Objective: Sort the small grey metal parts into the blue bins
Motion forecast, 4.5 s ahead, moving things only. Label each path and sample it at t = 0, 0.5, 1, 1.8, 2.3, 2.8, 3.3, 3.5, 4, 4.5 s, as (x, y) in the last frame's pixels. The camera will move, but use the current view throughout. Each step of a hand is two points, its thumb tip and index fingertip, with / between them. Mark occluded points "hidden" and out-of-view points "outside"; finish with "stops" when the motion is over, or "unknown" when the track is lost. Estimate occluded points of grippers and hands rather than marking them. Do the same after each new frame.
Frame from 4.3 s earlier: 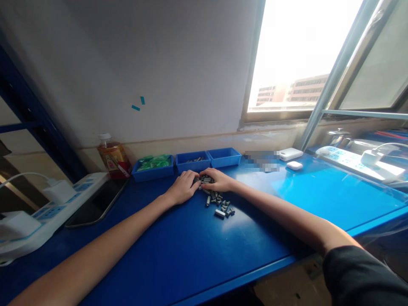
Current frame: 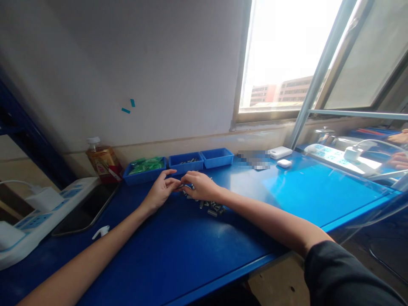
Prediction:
small grey metal part: (180, 184) (196, 159) hidden hidden hidden hidden hidden hidden hidden hidden
small grey metal part: hidden hidden hidden hidden hidden hidden (189, 189) (184, 184) (193, 160) hidden
left hand: (180, 180)/(177, 173) (183, 193)/(187, 191) (183, 184)/(185, 183) (183, 185)/(180, 184) (186, 195)/(190, 194) (185, 185)/(186, 188) (187, 192)/(187, 193) (182, 184)/(184, 188) (189, 197)/(193, 194) (186, 189)/(180, 181)
right hand: (184, 187)/(182, 185) (196, 162)/(197, 160) (185, 188)/(186, 185) (186, 189)/(186, 186) (195, 169)/(198, 167) (184, 190)/(185, 188) (203, 170)/(202, 167) (188, 188)/(187, 184) (194, 161)/(196, 159) (186, 195)/(184, 192)

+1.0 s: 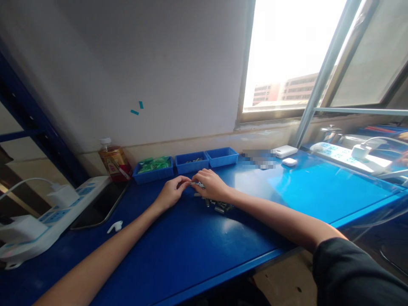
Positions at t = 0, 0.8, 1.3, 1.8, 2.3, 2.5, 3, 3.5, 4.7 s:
small grey metal part: hidden hidden hidden hidden (196, 187) (191, 182) (198, 159) hidden hidden
small grey metal part: hidden hidden hidden hidden hidden hidden hidden (190, 186) (195, 164)
left hand: (190, 182)/(192, 182) (190, 183)/(187, 182) (193, 193)/(197, 192) (192, 183)/(193, 186) (194, 189)/(194, 191) (189, 182)/(191, 186) (196, 195)/(200, 192) (193, 187)/(187, 179) (195, 188)/(193, 178)
right hand: (192, 186)/(193, 183) (193, 187)/(193, 184) (201, 168)/(204, 166) (191, 188)/(192, 186) (209, 168)/(208, 166) (195, 186)/(194, 182) (199, 160)/(202, 158) (193, 193)/(191, 189) (197, 166)/(197, 165)

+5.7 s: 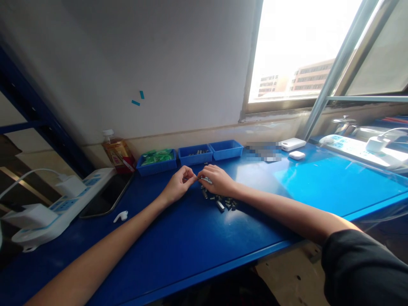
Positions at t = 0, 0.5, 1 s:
small grey metal part: (197, 178) (220, 150) hidden
left hand: (197, 177)/(192, 177) (196, 181)/(203, 176) (196, 181)/(201, 180)
right hand: (200, 181)/(199, 180) (219, 153)/(219, 151) (218, 158)/(218, 150)

